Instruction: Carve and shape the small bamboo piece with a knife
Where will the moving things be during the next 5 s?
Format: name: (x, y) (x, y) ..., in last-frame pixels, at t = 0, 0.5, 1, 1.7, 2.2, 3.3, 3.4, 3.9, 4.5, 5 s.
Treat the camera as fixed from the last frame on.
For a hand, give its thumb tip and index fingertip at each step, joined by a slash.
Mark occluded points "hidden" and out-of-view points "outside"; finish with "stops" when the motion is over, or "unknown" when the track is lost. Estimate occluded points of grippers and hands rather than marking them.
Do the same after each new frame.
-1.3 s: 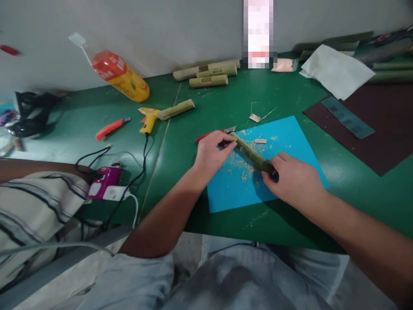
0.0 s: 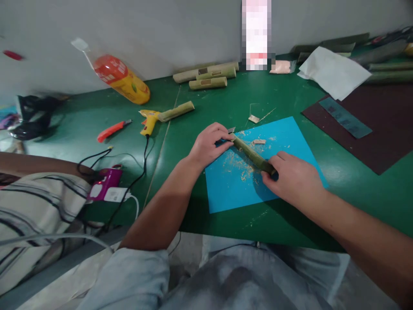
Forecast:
left hand: (232, 142)/(234, 139) (240, 145)/(241, 146) (246, 150)/(247, 152) (242, 141)/(240, 146) (246, 146)/(244, 150) (247, 149)/(245, 152) (249, 153)/(249, 155) (250, 155)/(249, 157) (239, 142)/(237, 146) (241, 143)/(239, 146)

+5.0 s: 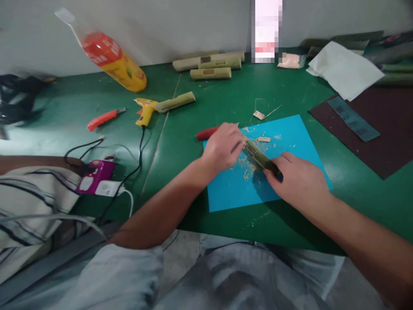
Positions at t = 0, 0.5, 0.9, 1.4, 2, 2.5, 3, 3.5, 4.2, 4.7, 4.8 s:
left hand: (244, 140)/(242, 143) (229, 123)/(231, 125) (234, 127)/(234, 127) (234, 128)/(235, 124) (229, 130)/(233, 129) (237, 135)/(236, 133) (236, 135)/(238, 136) (242, 140)/(246, 141) (245, 146)/(249, 147) (248, 153)/(253, 154) (247, 151)/(251, 153)

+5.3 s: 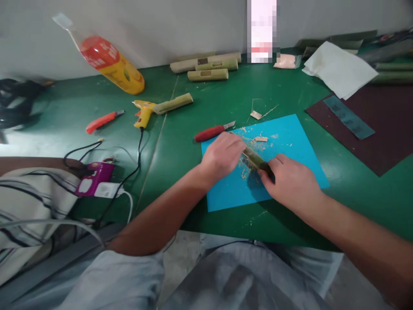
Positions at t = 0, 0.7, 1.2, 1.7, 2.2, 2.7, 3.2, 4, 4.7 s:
left hand: (246, 151)/(250, 152) (249, 156)/(254, 156) (249, 154)/(252, 155) (249, 156)/(252, 156) (248, 154)/(251, 154) (236, 140)/(237, 142) (239, 144)/(240, 146) (246, 152)/(248, 155) (243, 149)/(244, 153)

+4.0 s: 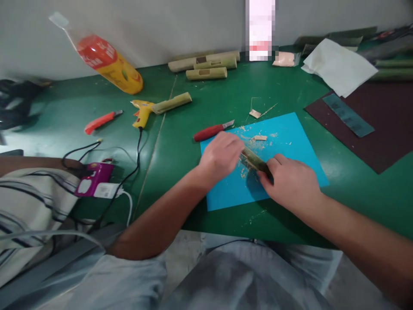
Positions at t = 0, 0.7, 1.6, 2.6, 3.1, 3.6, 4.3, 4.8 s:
green bamboo tube with carved notch: (250, 157) (249, 156) (249, 157) (257, 150) (257, 151) (255, 153) stops
left hand: (246, 151)/(247, 154) (243, 148)/(243, 152) (237, 143)/(237, 147) (237, 137)/(239, 141) (234, 128)/(235, 132) (235, 132)/(237, 134) (247, 142)/(246, 146) (249, 147)/(249, 150)
right hand: (262, 170)/(270, 173) (262, 170)/(270, 174) (261, 170)/(269, 174) (271, 165)/(278, 166) (267, 166)/(272, 162) (264, 167)/(269, 165) (263, 168)/(267, 170) (263, 168)/(268, 170)

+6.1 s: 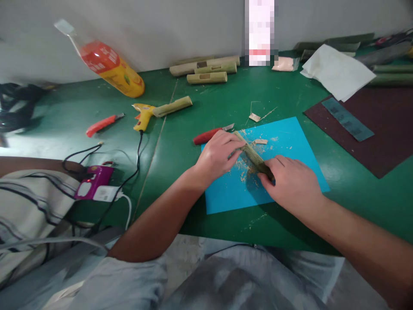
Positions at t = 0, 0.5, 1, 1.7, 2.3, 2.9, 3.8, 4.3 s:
left hand: (243, 149)/(247, 146) (245, 149)/(248, 149) (246, 153)/(249, 154) (241, 147)/(242, 149) (241, 147)/(243, 149) (248, 155)/(249, 157) (248, 155)/(249, 157) (243, 148)/(243, 152)

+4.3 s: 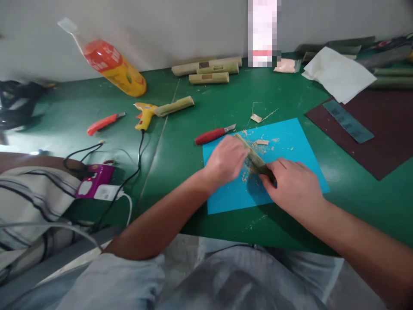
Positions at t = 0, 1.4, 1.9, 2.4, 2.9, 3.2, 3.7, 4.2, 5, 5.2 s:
small thin dark scraping piece: hidden (232, 136) (235, 143) (235, 144) (240, 151) (237, 157) stops
left hand: (243, 148)/(243, 152) (231, 138)/(232, 133) (238, 143)/(238, 140) (239, 146)/(239, 142) (243, 152)/(242, 149) (237, 160)/(238, 154) (238, 160)/(238, 159) (233, 158)/(237, 159) (235, 157)/(239, 150) (235, 156)/(238, 152)
right hand: (264, 172)/(268, 175) (288, 162)/(282, 157) (272, 159)/(270, 153) (274, 158)/(267, 151) (268, 162)/(264, 155) (266, 164)/(263, 158) (263, 163)/(263, 159) stops

